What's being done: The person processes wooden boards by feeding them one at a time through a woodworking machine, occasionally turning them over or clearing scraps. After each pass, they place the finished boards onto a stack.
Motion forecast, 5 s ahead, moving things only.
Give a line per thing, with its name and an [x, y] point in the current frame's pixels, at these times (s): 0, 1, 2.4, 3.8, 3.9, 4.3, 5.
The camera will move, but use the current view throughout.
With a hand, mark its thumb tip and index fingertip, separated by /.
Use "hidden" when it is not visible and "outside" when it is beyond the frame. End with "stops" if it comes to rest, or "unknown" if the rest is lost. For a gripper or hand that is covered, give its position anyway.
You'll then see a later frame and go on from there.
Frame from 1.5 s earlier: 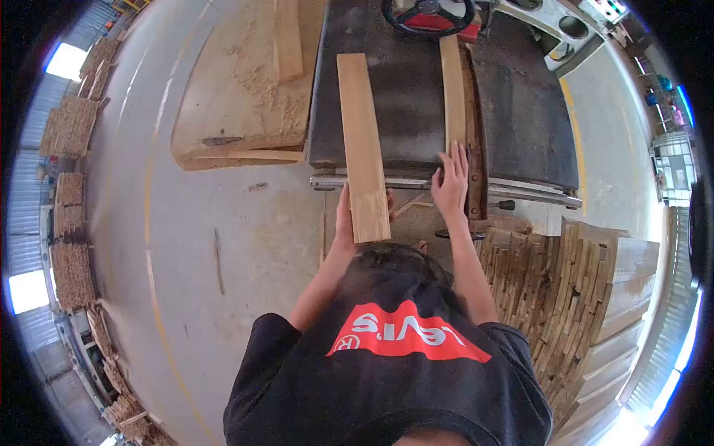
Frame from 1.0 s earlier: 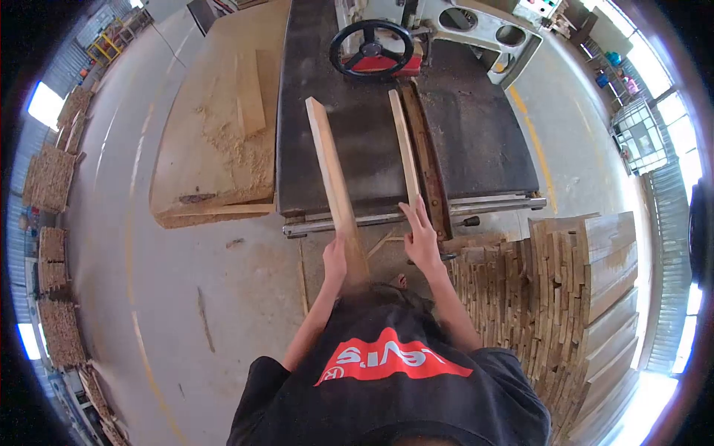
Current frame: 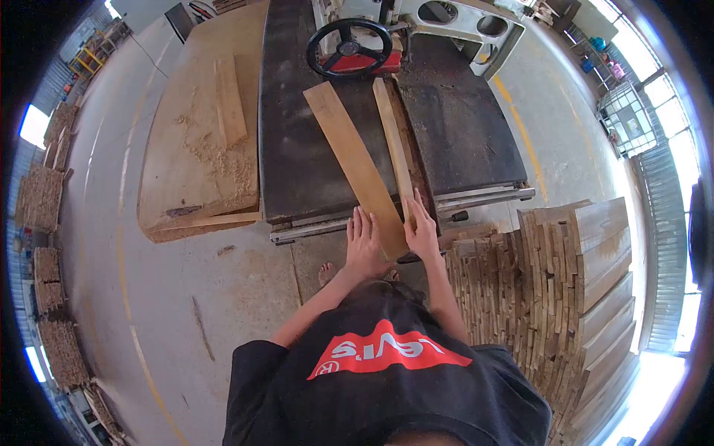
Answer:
narrow wooden strip: [396, 151] [412, 148] [399, 124] stops
smooth tan wooden board: [356, 167] [381, 135] [357, 84] hidden hidden hidden hidden
knotty wooden board: [230, 101] [230, 101] [230, 101] [280, 190] [281, 192] [279, 191] [288, 184]
left hand: [391, 263]/[371, 212] [392, 214]/[378, 162] [279, 117]/[245, 113] [284, 233]/[319, 237] [294, 233]/[310, 239] [331, 243]/[284, 236] [340, 247]/[296, 224]
right hand: [409, 214]/[405, 197] [427, 201]/[425, 183] [405, 186]/[418, 150] [406, 187]/[426, 157] [406, 187]/[426, 160] [405, 181]/[426, 159] [414, 178]/[424, 160]

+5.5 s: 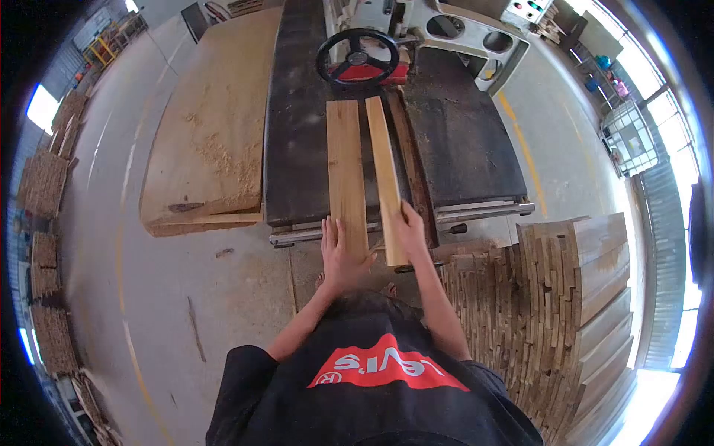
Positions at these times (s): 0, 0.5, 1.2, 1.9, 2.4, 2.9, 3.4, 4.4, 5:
narrow wooden strip: [385, 176] [384, 156] [390, 140] [387, 134] [387, 132] [394, 132] [395, 138] [389, 131] [390, 136]
knotty wooden board: [347, 178] [360, 170] [363, 147] [360, 128] [360, 111] [363, 101] hidden hidden hidden
dark-grained wooden board: hidden hidden hidden [291, 51] [291, 51] [291, 51] [291, 51] [289, 68] [308, 143]
left hand: [371, 256]/[339, 219] [379, 266]/[368, 214] [375, 228]/[364, 181] [366, 187]/[358, 143] [364, 157]/[354, 118] [368, 134]/[351, 114] [337, 121]/[332, 108] [296, 106]/[283, 92] [339, 227]/[298, 199]
right hand: [394, 211]/[402, 198] [389, 206]/[392, 188] [391, 197]/[392, 187] [387, 198]/[389, 180] [387, 196]/[389, 181] [388, 208]/[388, 190] [387, 210]/[389, 194] [384, 195]/[387, 185] [386, 196]/[385, 191]

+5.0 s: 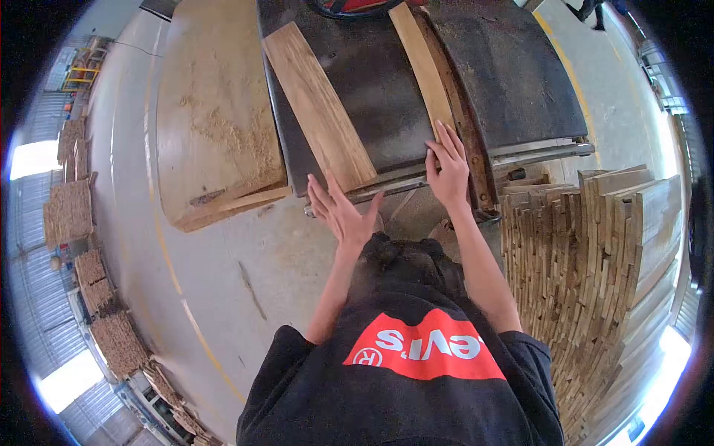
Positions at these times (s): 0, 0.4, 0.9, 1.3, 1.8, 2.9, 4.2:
narrow wooden strip: [426, 72] [424, 69] [424, 74] [427, 87] [467, 105] stops
dark-grained wooden board: [320, 106] [321, 110] [333, 138] [331, 183] [369, 157] [421, 96] [399, 35]
left hand: [381, 193]/[325, 171] [382, 161]/[329, 154] [362, 221]/[346, 199] [323, 242]/[361, 219] [403, 239]/[366, 197] [443, 216]/[431, 163] [414, 126]/[405, 79]
right hand: [433, 149]/[430, 142] [436, 154]/[430, 143] [438, 168]/[432, 144] [449, 177]/[436, 150] [486, 182]/[484, 158] [431, 162]/[427, 142] [406, 78]/[405, 69]

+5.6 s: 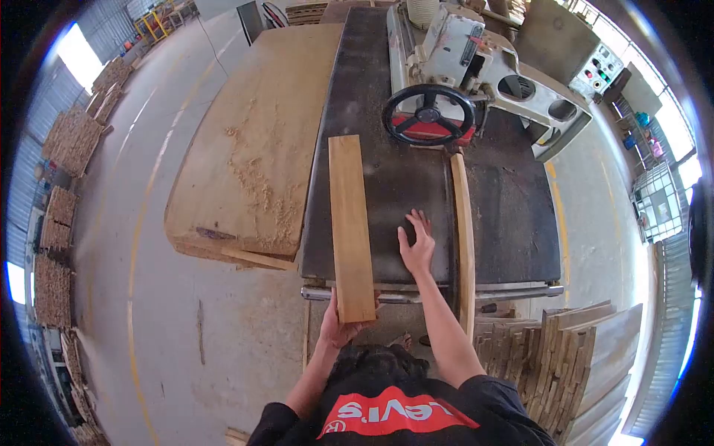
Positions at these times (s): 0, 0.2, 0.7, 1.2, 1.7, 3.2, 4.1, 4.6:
light brown wooden board: [351, 226] [358, 235] [415, 261] [444, 243] [441, 220] [452, 171] hidden hidden
wide wooden plank: hidden hidden hidden hidden hidden [613, 393] [601, 405] outside
left hand: [332, 289]/[364, 283] [342, 294]/[366, 288] [391, 350]/[393, 313] [422, 318]/[426, 283] [422, 277]/[423, 247] [420, 258]/[417, 237] stops
right hand: [404, 227]/[408, 214] [402, 247]/[403, 236] [410, 314]/[406, 307] [433, 315]/[422, 317] [434, 273]/[423, 283] [578, 389]/[588, 397] [568, 392]/[584, 380] unknown

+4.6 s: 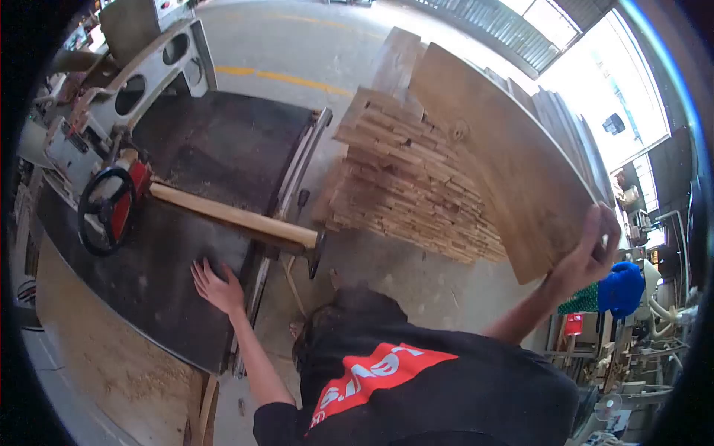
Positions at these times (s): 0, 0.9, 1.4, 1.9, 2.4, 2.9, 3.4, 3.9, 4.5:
wide wooden plank: [513, 162] [301, 229] [224, 306] [214, 308] [207, 280] [200, 260] [190, 252] [171, 243] [154, 234]
left hand: [220, 263]/[202, 258] [198, 285]/[195, 270] [316, 350]/[249, 348] [294, 340]/[248, 343] [285, 322]/[240, 317] [271, 306]/[229, 293] [251, 302]/[211, 286] [220, 277]/[178, 272] [199, 272]/[168, 280]
right hand: [596, 211]/[602, 205] [391, 163]/[393, 151] [279, 292]/[272, 280] [283, 299]/[277, 291] [287, 277]/[284, 281] [277, 262]/[281, 274] [258, 257]/[266, 274] [221, 243]/[227, 254] [182, 225]/[186, 238]

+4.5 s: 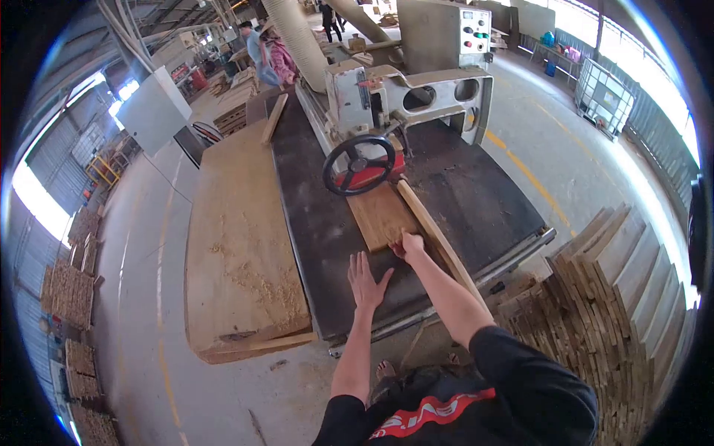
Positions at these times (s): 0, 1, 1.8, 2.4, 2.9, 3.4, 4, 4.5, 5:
narrow pale wooden board: [274, 118] [274, 118] [237, 163] [238, 167] [239, 166] [259, 174] [327, 263] [347, 279] [383, 283]
left hand: [391, 270]/[362, 251] [248, 220]/[241, 220] [267, 204]/[255, 199] [267, 203]/[254, 202] [269, 202]/[254, 197] [300, 240]/[285, 238] [356, 305]/[332, 302] [377, 323]/[354, 323] [401, 337]/[372, 308]
right hand: [403, 228]/[398, 238] [392, 249]/[397, 253] [395, 251]/[399, 256] [398, 251]/[400, 257] [397, 250]/[400, 256] [399, 249]/[401, 255] [393, 248]/[397, 252] [391, 249]/[394, 254] [396, 246]/[396, 247]

